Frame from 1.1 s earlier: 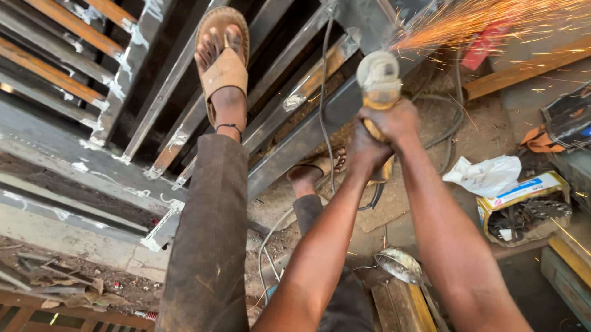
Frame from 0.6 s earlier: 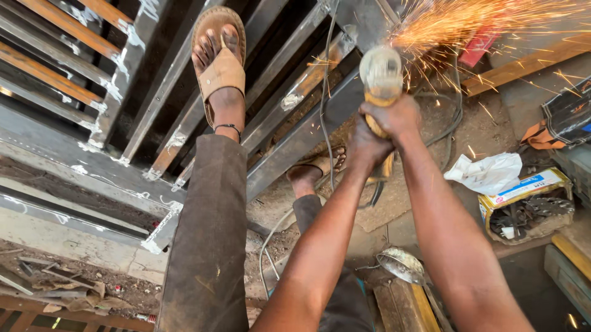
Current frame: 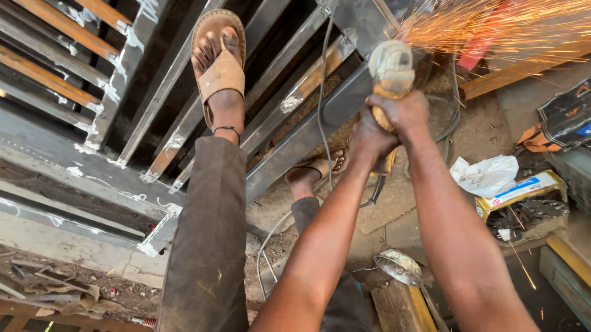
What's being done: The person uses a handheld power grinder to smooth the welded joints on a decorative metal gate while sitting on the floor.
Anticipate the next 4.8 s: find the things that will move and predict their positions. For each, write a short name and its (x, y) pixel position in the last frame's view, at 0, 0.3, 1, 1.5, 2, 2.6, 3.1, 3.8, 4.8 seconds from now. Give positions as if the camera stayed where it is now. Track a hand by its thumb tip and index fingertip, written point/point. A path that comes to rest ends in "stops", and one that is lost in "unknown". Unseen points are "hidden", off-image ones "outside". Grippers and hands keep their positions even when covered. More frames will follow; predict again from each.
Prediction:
yellow angle grinder with silver head: (391, 89) (394, 90) (408, 86) (406, 80) (405, 84) (408, 84) (408, 85) (411, 74) (441, 58)
left hand: (412, 135)/(371, 103) (414, 133)/(376, 101) (421, 132)/(387, 96) (422, 127)/(392, 94) (421, 133)/(392, 102) (422, 129)/(395, 94) (418, 134)/(387, 99) (416, 127)/(388, 95) (434, 99)/(409, 67)
right hand: (375, 101)/(391, 98) (376, 101)/(391, 96) (388, 96)/(402, 95) (385, 89)/(406, 89) (384, 94)/(407, 93) (387, 94)/(406, 92) (387, 94)/(399, 90) (389, 84)/(403, 82) (411, 62)/(429, 71)

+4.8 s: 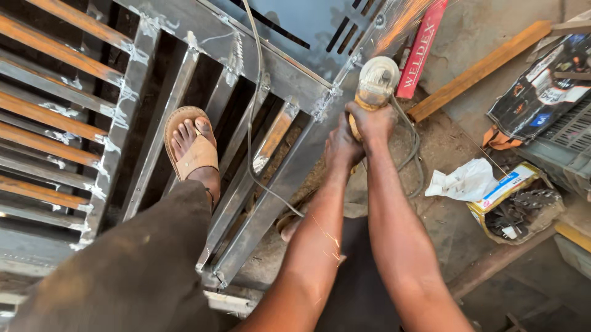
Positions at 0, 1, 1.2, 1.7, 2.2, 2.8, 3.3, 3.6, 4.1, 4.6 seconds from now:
yellow angle grinder with silver head: (372, 98) (368, 86) (366, 83) (363, 84) (374, 67) (380, 56) (382, 51) (382, 56) (378, 55) (368, 62)
left hand: (374, 134)/(347, 111) (384, 121)/(355, 99) (379, 120)/(351, 97) (371, 126)/(346, 101) (371, 108)/(346, 80) (381, 101)/(359, 82) (374, 93)/(354, 73) (367, 100)/(351, 77) (357, 97)/(348, 77) (359, 104)/(337, 78)
right hand: (349, 106)/(369, 108) (349, 97)/(374, 83) (346, 97)/(375, 80) (341, 92)/(371, 86) (354, 73)/(376, 76) (359, 65)/(382, 65) (358, 55)/(383, 62) (357, 57)/(377, 63) (356, 55)/(373, 58) (345, 62)/(358, 59)

